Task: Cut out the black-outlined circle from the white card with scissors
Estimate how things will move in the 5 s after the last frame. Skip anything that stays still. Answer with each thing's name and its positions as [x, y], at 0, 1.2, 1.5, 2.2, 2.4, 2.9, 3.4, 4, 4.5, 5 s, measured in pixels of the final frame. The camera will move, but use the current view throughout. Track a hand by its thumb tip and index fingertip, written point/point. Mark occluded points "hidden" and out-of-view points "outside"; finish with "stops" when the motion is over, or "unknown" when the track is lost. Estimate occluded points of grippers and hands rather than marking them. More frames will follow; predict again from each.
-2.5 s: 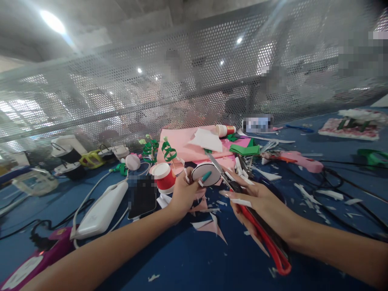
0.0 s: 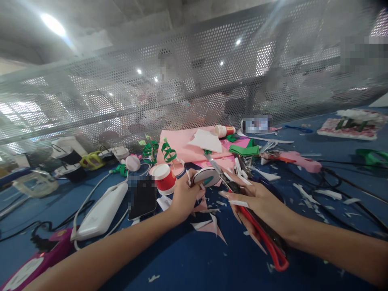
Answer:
left hand: [202, 183]/[202, 183] [204, 188]/[206, 186] [204, 184]/[205, 179] [203, 182]/[207, 181] [203, 183]/[209, 183] [204, 185]/[209, 183] [204, 185]/[209, 185] [206, 180]/[203, 169] [210, 181]/[204, 163] [208, 180]/[203, 171]
right hand: [225, 193]/[224, 171] [224, 194]/[219, 175] [224, 194]/[221, 171] [224, 195]/[223, 171] [224, 196]/[224, 170] [223, 198]/[220, 172] [222, 200]/[214, 183] [227, 188]/[224, 177] [227, 186]/[233, 196] [227, 186]/[232, 194]

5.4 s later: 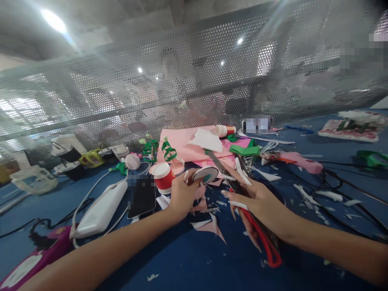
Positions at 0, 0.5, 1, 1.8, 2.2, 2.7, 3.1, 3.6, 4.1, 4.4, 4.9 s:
white card circle with black outline: [206, 175] [206, 176] [206, 177] [209, 178] [214, 182] [215, 185] [215, 186] [220, 175] [222, 171] [221, 170] [215, 174]
red-handled scissors: [246, 209] [245, 213] [245, 213] [245, 211] [249, 196] [247, 199] [247, 197] [252, 192] [254, 193] [255, 193] [249, 204]
left hand: [202, 179]/[203, 174] [202, 181]/[206, 176] [203, 182]/[208, 175] [205, 180]/[203, 163] [214, 184]/[210, 165] [213, 186]/[213, 168] [204, 175]/[207, 176] [195, 169]/[204, 173] [195, 170]/[199, 181] [198, 171]/[201, 166] [208, 182]/[213, 173]
right hand: [225, 191]/[230, 165] [223, 197]/[229, 165] [223, 197]/[229, 167] [224, 195]/[228, 167] [230, 185]/[239, 155] [228, 187]/[235, 159] [229, 188]/[236, 159] [234, 178]/[245, 153] [237, 172]/[246, 153] [239, 171]/[245, 154] [230, 183]/[231, 165]

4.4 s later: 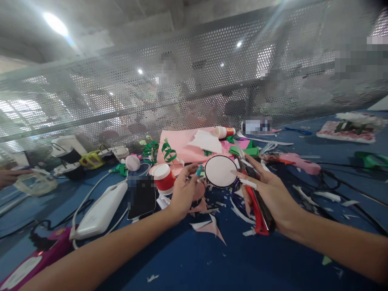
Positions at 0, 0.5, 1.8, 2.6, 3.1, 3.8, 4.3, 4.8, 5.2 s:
white card circle with black outline: [221, 171] [214, 175] [206, 175] [208, 177] [207, 177] [207, 175] [206, 177] [206, 176] [207, 179]
red-handled scissors: [253, 194] [248, 205] [243, 210] [246, 213] stops
left hand: [198, 172]/[200, 167] [207, 183]/[212, 174] [205, 180]/[203, 175] [206, 180]/[206, 175] [207, 181]/[208, 179] [204, 181]/[210, 175] [205, 183]/[211, 178] [204, 183]/[210, 178] [208, 183]/[214, 177]
right hand: [237, 172]/[244, 155] [229, 184]/[230, 166] [225, 192]/[227, 168] [225, 195]/[232, 167] [226, 201]/[228, 171] [227, 200]/[227, 169] [226, 200]/[229, 169] stops

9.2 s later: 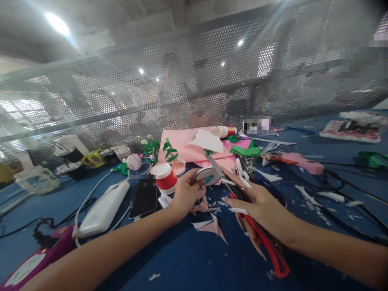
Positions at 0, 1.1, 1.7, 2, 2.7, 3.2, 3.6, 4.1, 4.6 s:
left hand: [207, 181]/[208, 174] [208, 183]/[214, 178] [207, 183]/[212, 177] [207, 188]/[216, 180] [208, 183]/[213, 179] [209, 179]/[207, 173] [209, 180]/[204, 169] [208, 179]/[203, 172] [207, 180]/[205, 174]
right hand: [226, 200]/[231, 170] [226, 202]/[230, 169] [226, 200]/[230, 170] [226, 202]/[228, 170] [225, 206]/[223, 171] [228, 196]/[233, 169] [227, 197]/[231, 169] stops

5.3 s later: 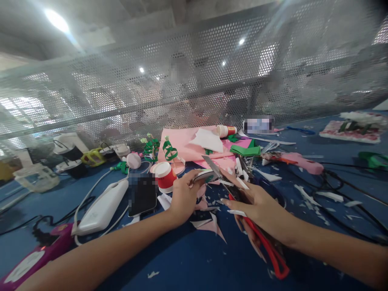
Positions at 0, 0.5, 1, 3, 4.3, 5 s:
white card circle with black outline: [205, 176] [208, 181] [209, 182] [209, 181] [211, 180] [213, 182]
left hand: [202, 181]/[208, 176] [207, 182]/[211, 178] [209, 183]/[213, 177] [207, 184]/[212, 175] [206, 184]/[207, 186] [206, 185]/[214, 182]

